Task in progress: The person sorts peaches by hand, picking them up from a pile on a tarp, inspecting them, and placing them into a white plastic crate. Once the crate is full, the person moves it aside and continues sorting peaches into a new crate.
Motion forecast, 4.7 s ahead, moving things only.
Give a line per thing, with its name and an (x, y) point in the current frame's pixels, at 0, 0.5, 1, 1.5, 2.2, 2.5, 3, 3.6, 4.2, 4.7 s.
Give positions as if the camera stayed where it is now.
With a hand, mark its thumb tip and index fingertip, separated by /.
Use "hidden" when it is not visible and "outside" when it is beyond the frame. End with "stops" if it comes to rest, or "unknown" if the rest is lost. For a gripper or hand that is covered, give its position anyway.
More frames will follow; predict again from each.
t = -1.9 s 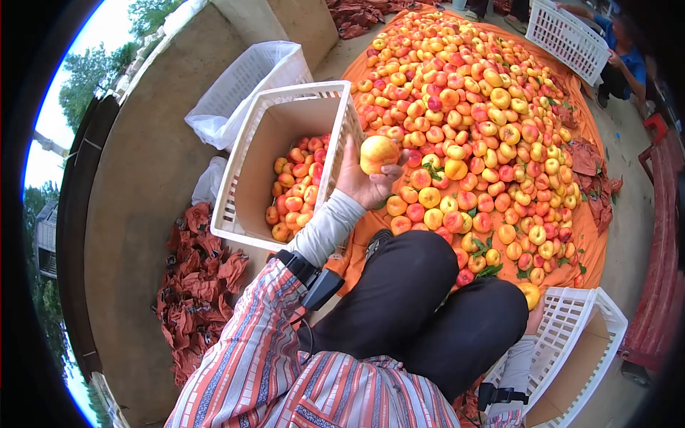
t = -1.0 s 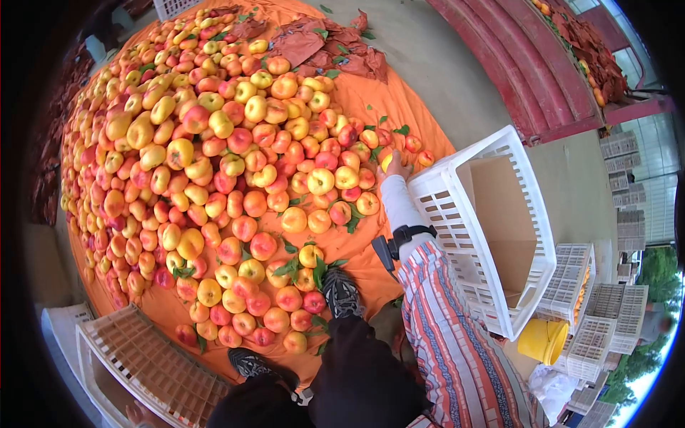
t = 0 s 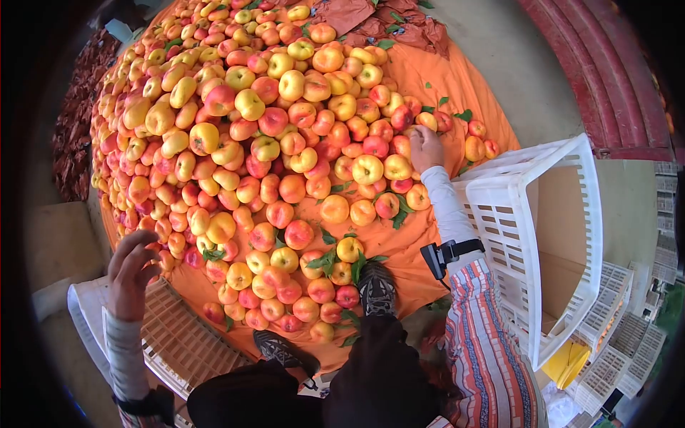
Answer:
orange-red peach: hidden hidden (364, 105) (364, 101) (295, 143) (177, 197) (107, 384) hidden hidden hidden
yellow-orange peach: hidden (301, 113) (301, 113) (304, 114) (286, 178) (196, 219) (116, 389) hidden hidden hidden
left hand: (142, 252)/(153, 241) (324, 193)/(329, 191) (294, 134)/(295, 113) (296, 124)/(297, 108) (280, 151)/(298, 144) (157, 209)/(184, 185) (109, 389)/(107, 379) (129, 378)/(131, 380) (83, 333)/(82, 324) (205, 227)/(191, 214)
right hand: (414, 134)/(419, 127) (367, 105)/(381, 105) (358, 106)/(372, 93) (367, 103)/(369, 95) (313, 164)/(312, 145) (204, 224)/(202, 195) (322, 255)/(325, 240) (357, 267)/(362, 257) (314, 260)/(315, 249) (225, 223)/(215, 204)

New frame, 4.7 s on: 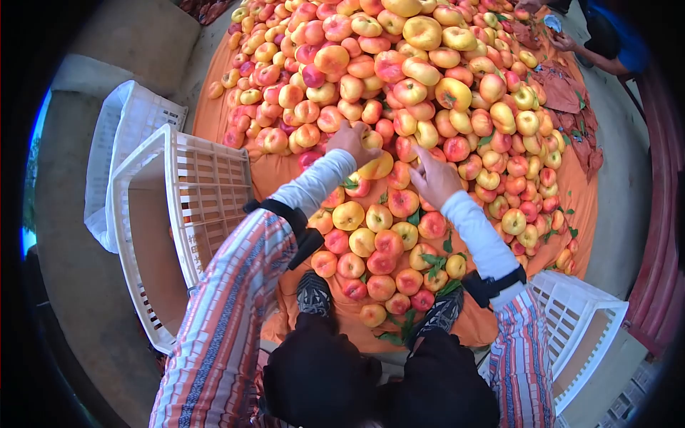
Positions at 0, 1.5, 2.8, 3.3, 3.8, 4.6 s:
yellow blushed peach: (370, 140) (375, 151) hidden (358, 134) (365, 155) (376, 192)
large yellow peach with dark stem: (453, 94) (453, 94) (450, 99) (442, 130) (439, 140) (434, 157)
red-orange peach: hidden hidden (383, 149) hidden hidden (394, 162)
left hand: (378, 155)/(365, 129) (380, 128)/(383, 130) (382, 148)/(387, 136) (357, 109)/(360, 110) (387, 114)/(379, 90) (392, 162)/(398, 154)
right hand: (413, 173)/(416, 148) (395, 132)/(407, 113) (456, 103)/(455, 104) (458, 134)/(448, 126) (460, 143)/(445, 134) (443, 163)/(437, 150)

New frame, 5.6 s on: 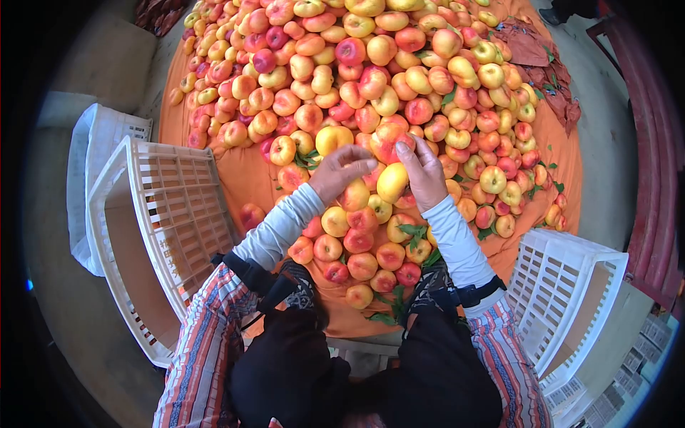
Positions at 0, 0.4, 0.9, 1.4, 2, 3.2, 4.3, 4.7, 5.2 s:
yellow blushed peach: (354, 195) (375, 215) (375, 222) (374, 214) (383, 217) (298, 228) (72, 238) hidden hidden
large yellow peach with dark stem: (393, 182) (404, 185) (406, 190) (402, 186) (410, 180) (282, 141) (58, 222) (89, 235) hidden
red-orange peach: (392, 142) (432, 150) (486, 179) (548, 210) hidden hidden hidden hidden hidden
left hand: (376, 167)/(374, 153) (395, 177)/(403, 182) (396, 187)/(406, 188) (390, 180)/(397, 186) (407, 189)/(410, 177) (251, 154)/(310, 146) (54, 228)/(62, 214) (84, 240)/(86, 232) (74, 218)/(79, 213)
right hand: (402, 145)/(398, 135) (452, 150)/(430, 146) (496, 183)/(485, 173) (562, 218)/(554, 211) (433, 176)/(424, 163) (286, 301)/(316, 204) (166, 137)/(196, 109) (440, 166)/(443, 166) (432, 200)/(428, 208)

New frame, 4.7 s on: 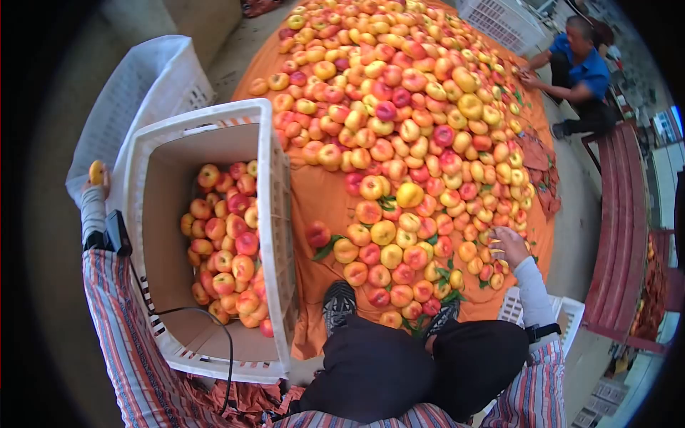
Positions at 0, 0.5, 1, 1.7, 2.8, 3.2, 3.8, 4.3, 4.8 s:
orange peach: hidden hidden hidden (339, 202) (353, 197) (392, 202) (269, 195) hidden hidden
red peach: (355, 183) (355, 183) (355, 183) (355, 183) (357, 169) (397, 172) (287, 131) hidden hidden
yellow peach with leaf: (371, 187) (371, 187) (371, 187) (380, 184) (375, 187) (418, 197) (269, 142) hidden hidden
left hand: (89, 174)/(95, 168) (97, 141)/(105, 140) (381, 155)/(384, 146) (340, 182)/(339, 184) (353, 169)/(360, 173) (388, 172)/(402, 177) (283, 142)/(274, 132) (198, 220)/(184, 210) (383, 191)/(376, 172)
right hand: (498, 228)/(493, 229) (476, 250)/(470, 255) (443, 223)/(438, 223) (389, 184)/(389, 181) (379, 192)/(384, 177) (427, 205)/(430, 188) (445, 239)/(445, 231) (426, 202)/(428, 211) (445, 209)/(434, 208)

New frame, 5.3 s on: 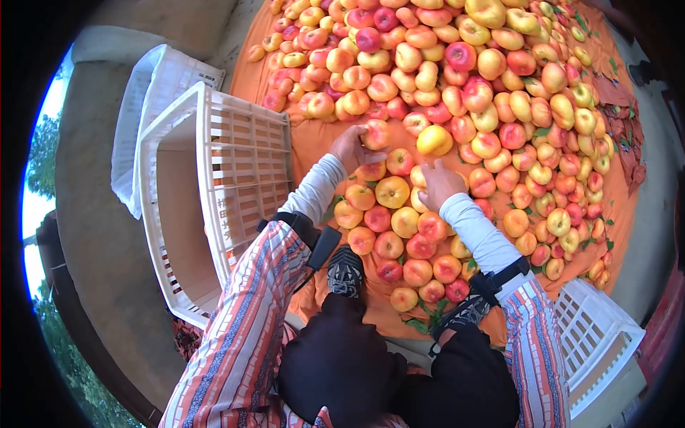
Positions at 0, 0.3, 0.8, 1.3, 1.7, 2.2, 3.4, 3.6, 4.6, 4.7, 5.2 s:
pink-orange peach: (375, 134) (386, 148) (313, 155) (181, 182) (171, 211) hidden hidden hidden hidden hidden hidden
red-orange peach: (422, 174) (430, 162) (357, 165) (224, 181) (199, 204) hidden hidden hidden hidden hidden hidden
pale yellow peach: (412, 191) (402, 198) (383, 211) (203, 239) (179, 226) hidden hidden hidden hidden hidden hidden
large deep yellow peach: (433, 140) (433, 140) (433, 140) (433, 140) (429, 173) stops
small yellow-orange peach: hidden hidden hidden hidden hidden hidden (348, 121) (354, 112) (317, 163) (264, 183) hidden
large red-yellow peach: hidden hidden hidden hidden hidden hidden hidden hidden (320, 119) (261, 128) (161, 205)
small pale orange peach: hidden hidden hidden hidden hidden hidden (395, 115) (389, 108) (381, 109) (333, 102) (173, 184)
pink-red peach: hidden hidden hidden hidden hidden hidden (406, 143) (398, 134) (395, 150) (360, 150) (188, 203)
left hand: (368, 124)/(379, 129) (379, 142)/(391, 144) (379, 175)/(404, 177) (229, 199)/(200, 164) (164, 210)/(175, 205) (284, 94)/(284, 77) (354, 124)/(341, 123) (359, 115)/(347, 115) (294, 127)/(333, 118) (236, 143)/(274, 123) (160, 215)/(168, 205)
right hand: (423, 189)/(429, 168) (434, 161)/(427, 157) (393, 232)/(389, 203) (441, 170)/(447, 151) (418, 143)/(420, 129) (413, 143)/(413, 123) (385, 120)/(395, 111) (383, 109)/(384, 106) (388, 97)/(376, 104) (334, 90)/(323, 100) (163, 179)/(173, 181)

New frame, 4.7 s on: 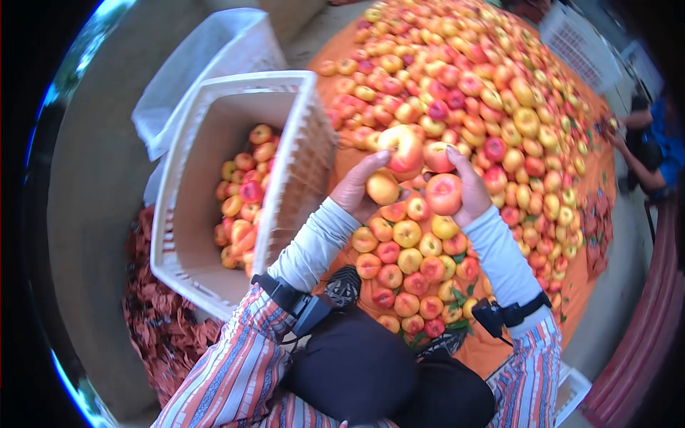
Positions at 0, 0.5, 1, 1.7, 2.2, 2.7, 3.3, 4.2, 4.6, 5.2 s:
large red-yellow peach: (401, 150) (218, 157) hidden hidden hidden hidden hidden hidden hidden hidden
small pale orange peach: (440, 156) (242, 144) hidden hidden hidden hidden hidden hidden hidden hidden
pink-red peach: (444, 194) (250, 170) hidden hidden hidden hidden hidden hidden hidden hidden
dark red peach: hidden hidden hidden hidden (442, 136) (433, 138) (386, 120) hidden hidden hidden
pale yellow blushed peach: hidden hidden hidden hidden (456, 156) (462, 168) (389, 156) hidden hidden hidden
small orange peach: hidden hidden hidden hidden hidden (447, 152) (415, 130) hidden hidden hidden
small red peach: hidden hidden hidden hidden hidden hidden (461, 200) (441, 199) (445, 195) (432, 198)
left hand: (385, 150)/(403, 151) (216, 166)/(223, 161) (160, 115)/(157, 107) (410, 97)/(418, 93) (452, 138)/(439, 141) (434, 134)/(443, 142) (375, 115)/(407, 123) (384, 142)/(381, 123) (444, 201)/(444, 176) (431, 173)/(430, 172)
right hand: (447, 150)/(432, 151) (238, 134)/(240, 142) (352, 147)/(354, 147) (460, 169)/(476, 158) (447, 160)/(462, 142) (470, 168)/(464, 158) (419, 237)/(422, 218) (443, 203)/(447, 194) (442, 199)/(448, 187) (437, 199)/(441, 189)

